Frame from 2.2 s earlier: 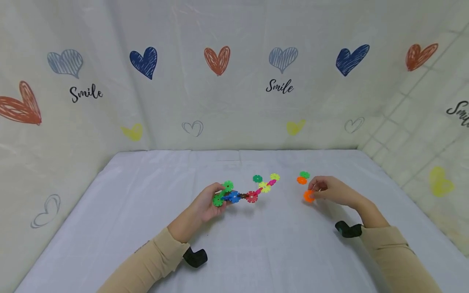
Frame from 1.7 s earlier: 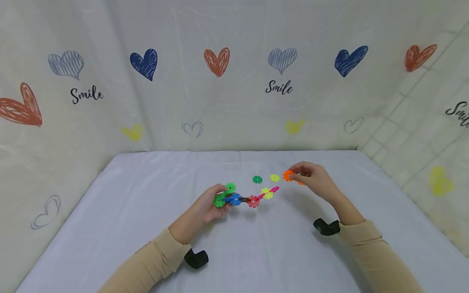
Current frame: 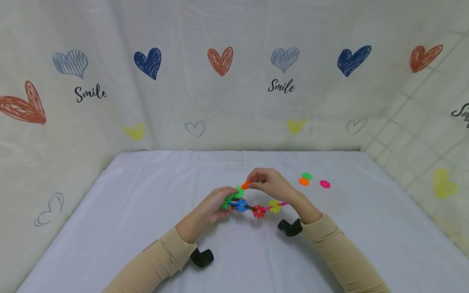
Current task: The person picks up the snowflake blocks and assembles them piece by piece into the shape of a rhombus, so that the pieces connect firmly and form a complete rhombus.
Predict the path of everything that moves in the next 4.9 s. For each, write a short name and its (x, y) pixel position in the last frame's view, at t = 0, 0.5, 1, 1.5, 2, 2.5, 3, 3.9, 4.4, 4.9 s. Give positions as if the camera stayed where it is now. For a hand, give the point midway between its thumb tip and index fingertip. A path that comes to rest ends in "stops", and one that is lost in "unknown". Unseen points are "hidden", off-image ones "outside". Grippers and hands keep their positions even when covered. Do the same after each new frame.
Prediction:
dark green snowflake block: (259, 179) (259, 179) (259, 179) (259, 179) (259, 179) (259, 179) (260, 178) (258, 180) (253, 182) (251, 184)
right hand: (254, 186) (254, 189) (254, 190) (260, 185) (275, 174) (268, 181) (267, 180) (265, 177) (260, 180) (257, 183)

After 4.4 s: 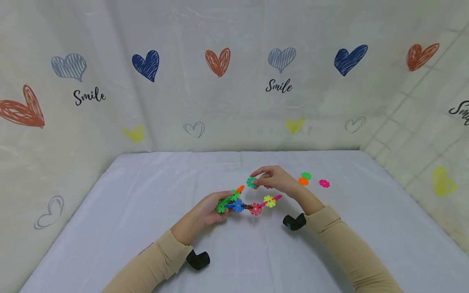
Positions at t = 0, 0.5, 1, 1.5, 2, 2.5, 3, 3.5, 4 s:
left hand: (241, 195) (242, 194) (246, 193) (246, 193) stops

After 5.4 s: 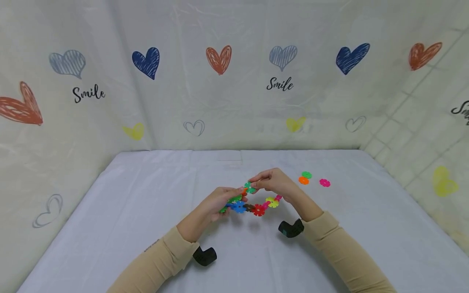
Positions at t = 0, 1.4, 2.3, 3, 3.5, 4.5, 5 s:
multicolored snowflake block assembly: (240, 207) (241, 201) (243, 202) (244, 204) (245, 208) (247, 211) (248, 214)
orange snowflake block: (244, 194) (238, 186) (240, 187) (238, 191) (237, 194) (237, 199) (237, 202)
dark green snowflake block: (250, 187) (241, 179) (243, 180) (245, 180) (241, 186) (242, 193) (240, 192)
yellow snowflake block: hidden (276, 175) (260, 172) (254, 178) (249, 182) (247, 187) (248, 188)
right hand: (256, 183) (284, 178) (267, 171) (261, 180) (257, 185) (256, 189) (263, 182)

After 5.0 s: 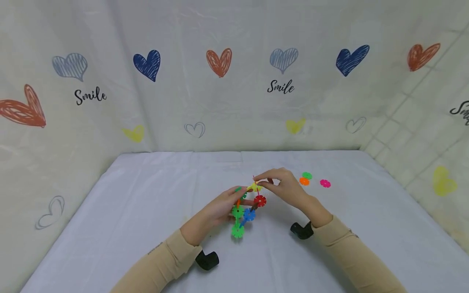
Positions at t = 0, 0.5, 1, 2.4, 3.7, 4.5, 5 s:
orange snowflake block: (304, 181) (304, 181) (302, 180) (274, 172) (250, 182) (250, 184) (246, 185)
right hand: (264, 184) (304, 174) (312, 182) (281, 170) (258, 180) (258, 181) (254, 182)

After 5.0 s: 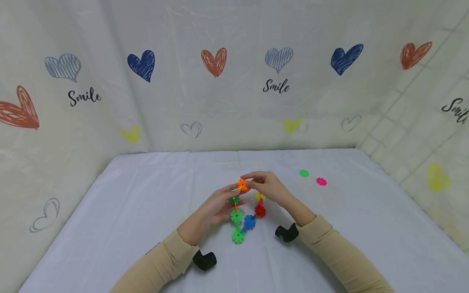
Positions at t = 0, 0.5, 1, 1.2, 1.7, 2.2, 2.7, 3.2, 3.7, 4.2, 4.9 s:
light green snowflake block: (304, 173) (304, 173) (304, 173) (304, 173) (302, 173) (302, 173) (291, 164) (270, 166) (248, 175) (244, 178) (243, 182)
right hand: (251, 181) (266, 170) (302, 164) (310, 168) (312, 173) (310, 171) (299, 163) (278, 165) (256, 177) (253, 179) (250, 182)

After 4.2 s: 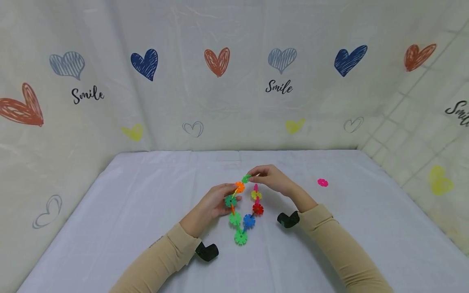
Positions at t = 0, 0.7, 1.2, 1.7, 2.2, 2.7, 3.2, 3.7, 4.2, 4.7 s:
right hand: (254, 179) (252, 182) (255, 185) (257, 181) (271, 174) (301, 170) (326, 177) (332, 183) (333, 183) (329, 173)

